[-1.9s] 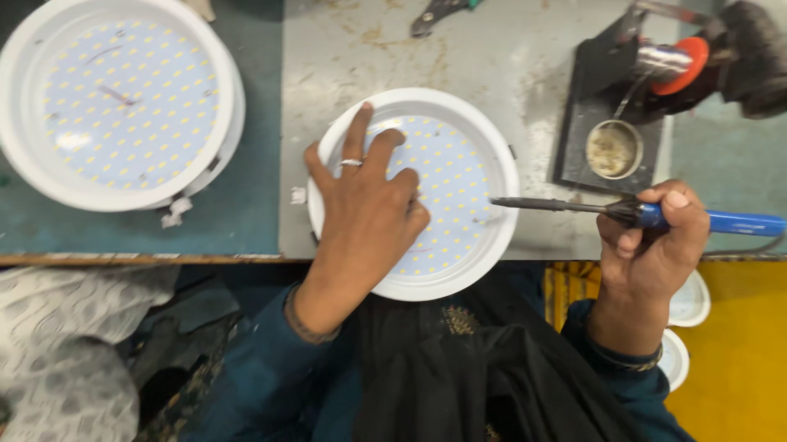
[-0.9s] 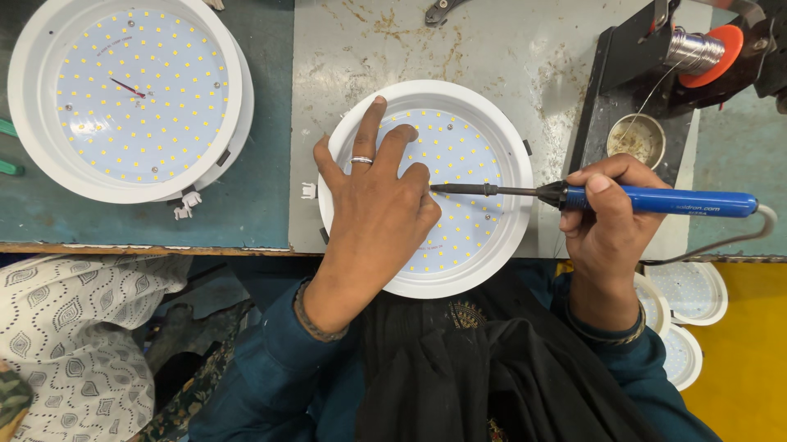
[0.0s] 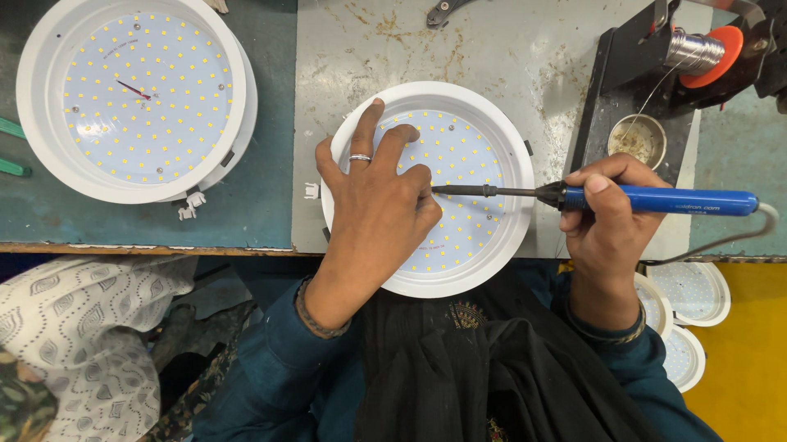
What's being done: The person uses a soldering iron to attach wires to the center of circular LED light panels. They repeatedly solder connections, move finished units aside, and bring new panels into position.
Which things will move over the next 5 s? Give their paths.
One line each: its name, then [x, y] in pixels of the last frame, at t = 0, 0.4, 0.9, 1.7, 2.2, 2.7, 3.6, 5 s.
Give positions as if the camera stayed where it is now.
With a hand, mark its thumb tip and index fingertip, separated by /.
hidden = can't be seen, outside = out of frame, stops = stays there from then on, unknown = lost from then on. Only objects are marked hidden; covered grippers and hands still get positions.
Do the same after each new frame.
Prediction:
blue-handled soldering iron: [593, 198] [607, 197] [601, 194] [692, 195] [711, 187] [645, 196] [533, 162] [551, 143]
round white LED panel: [427, 189] [427, 189] [427, 189] [426, 180] hidden hidden hidden outside
round white LED panel: hidden hidden hidden hidden [419, 177] [419, 177] [427, 175] [462, 146]
left hand: [422, 199]/[418, 199] [422, 200]/[420, 196] [424, 200]/[422, 195] [368, 108]/[344, 91] unknown
right hand: [605, 180]/[581, 191] [620, 178]/[595, 191] [615, 175]/[594, 189] [758, 194]/[718, 206] [774, 214]/[736, 199] [684, 210]/[651, 196] [502, 202]/[518, 164] [524, 189]/[537, 151]

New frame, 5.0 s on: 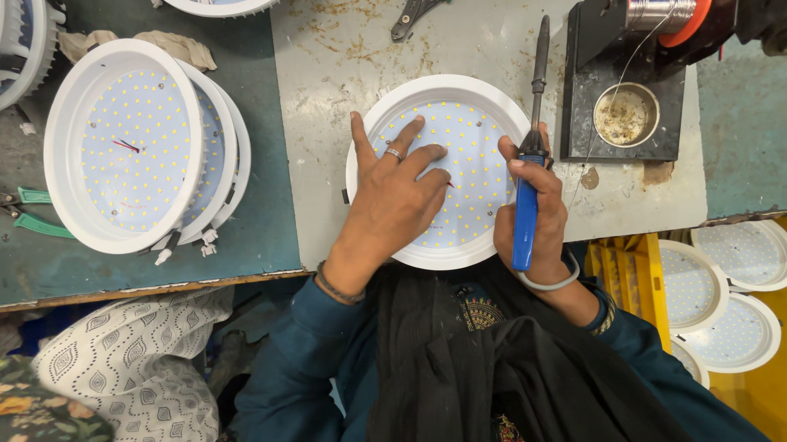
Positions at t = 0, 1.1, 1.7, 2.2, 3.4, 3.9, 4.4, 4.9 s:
blue-handled soldering iron: [531, 153] [531, 154] [530, 155] [592, 180] [579, 208] [592, 210] [593, 209] [580, 210]
left hand: [442, 190]/[442, 183] [443, 194]/[445, 189] [435, 190]/[428, 194] [433, 190]/[427, 193] stops
right hand: [516, 201]/[515, 166] [517, 201]/[515, 168] [516, 201]/[515, 169] [560, 205]/[587, 180] [571, 195]/[564, 187] [583, 196]/[575, 192] [582, 195]/[573, 189] [568, 197]/[562, 191]

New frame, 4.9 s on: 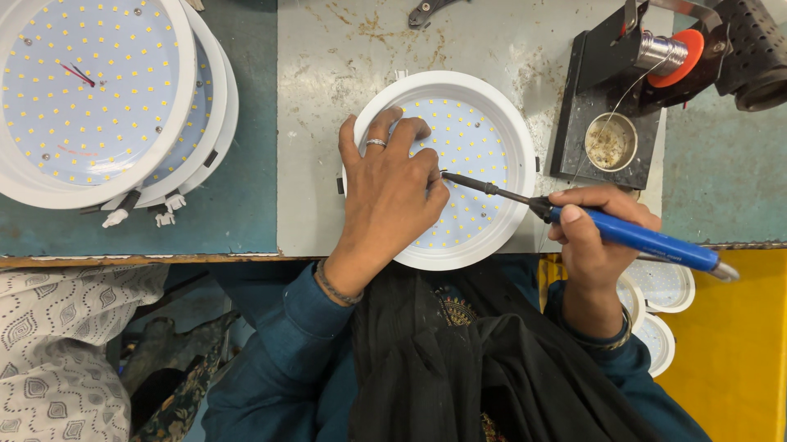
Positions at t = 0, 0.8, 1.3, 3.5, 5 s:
blue-handled soldering iron: [578, 219] [723, 259] [738, 259] [680, 193] [698, 271]
left hand: [436, 180]/[428, 180] [438, 181]/[426, 179] [452, 308]/[452, 249] outside [524, 18]/[551, 3]
right hand: [571, 205]/[561, 199] [745, 259]/[729, 254] [767, 269]/[752, 250] [598, 191]/[652, 189] [697, 296]/[724, 269]

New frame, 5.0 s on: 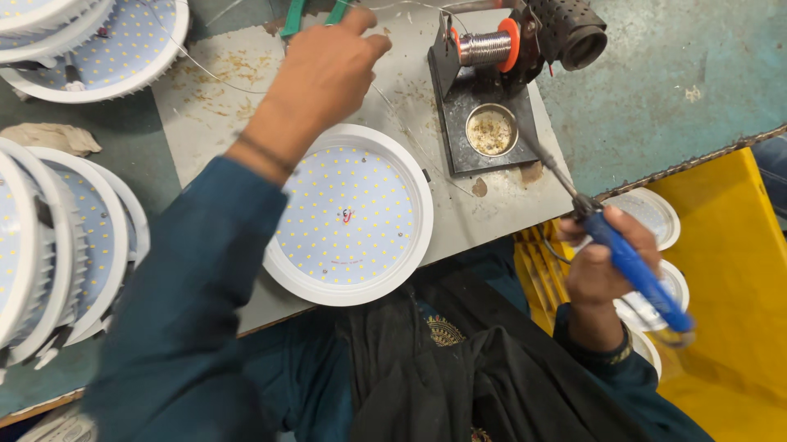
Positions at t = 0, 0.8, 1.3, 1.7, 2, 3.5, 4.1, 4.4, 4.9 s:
blue-handled soldering iron: [596, 223] [591, 220] [602, 211] [576, 182] [398, 160] [416, 184] [491, 193] [498, 214] [468, 218]
round white LED panel: [344, 215] [344, 215] [344, 215] [333, 222] [330, 224] [344, 233] [338, 238] stops
left hand: [362, 71]/[377, 53] [259, 272]/[246, 246] [295, 294]/[230, 267] [252, 235]/[213, 179] [312, 146]/[312, 121] [343, 247]/[338, 250] [338, 250]/[333, 252] [333, 252]/[330, 252] [332, 253]/[328, 253]
right hand: [601, 247]/[619, 213] [603, 209]/[595, 207] [625, 203]/[612, 201] [617, 193]/[588, 177] [400, 210]/[402, 169] [426, 231]/[405, 197] [494, 226]/[509, 177] [509, 210]/[505, 199] [467, 211]/[466, 208]

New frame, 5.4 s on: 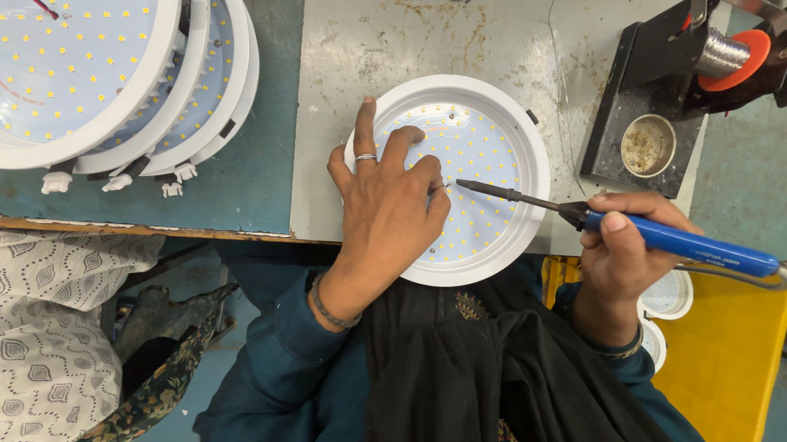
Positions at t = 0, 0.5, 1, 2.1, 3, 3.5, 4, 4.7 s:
blue-handled soldering iron: [611, 223] [599, 219] [614, 219] [630, 223] [728, 211] [683, 192] [652, 186] [643, 157]
round white LED panel: [446, 179] [446, 179] [446, 179] [446, 179] outside hidden hidden outside
left hand: [437, 192]/[431, 190] [440, 187]/[435, 184] [442, 185]/[436, 183] [442, 182]/[436, 178] outside outside unknown
right hand: [618, 216]/[616, 209] [604, 209]/[595, 206] [620, 209]/[614, 206] [646, 213]/[643, 208] [732, 267]/[699, 242] [694, 234]/[661, 208] [648, 232]/[614, 203] [630, 214]/[642, 167]

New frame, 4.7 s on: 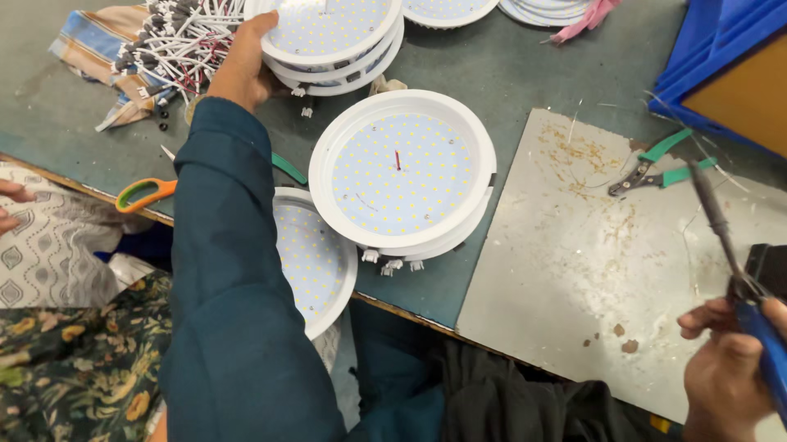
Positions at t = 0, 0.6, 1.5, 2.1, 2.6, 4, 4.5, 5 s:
blue-handled soldering iron: [746, 301] [765, 308] outside outside outside [785, 289] [779, 280] outside
stack of round white LED panels: [330, 25] [345, 8] [513, 20] [613, 93] [623, 250] [636, 269] stops
left hand: [272, 24]/[288, 26] [291, 10]/[295, 12] [435, 2]/outside [482, 106]/[448, 80] [549, 254]/[517, 229] [651, 265]/[644, 263] stops
right hand: [746, 349]/[754, 314] [757, 347]/[771, 311] outside outside [782, 359]/outside [724, 323]/[773, 298] [720, 323]/[768, 287] [727, 318]/[778, 293]

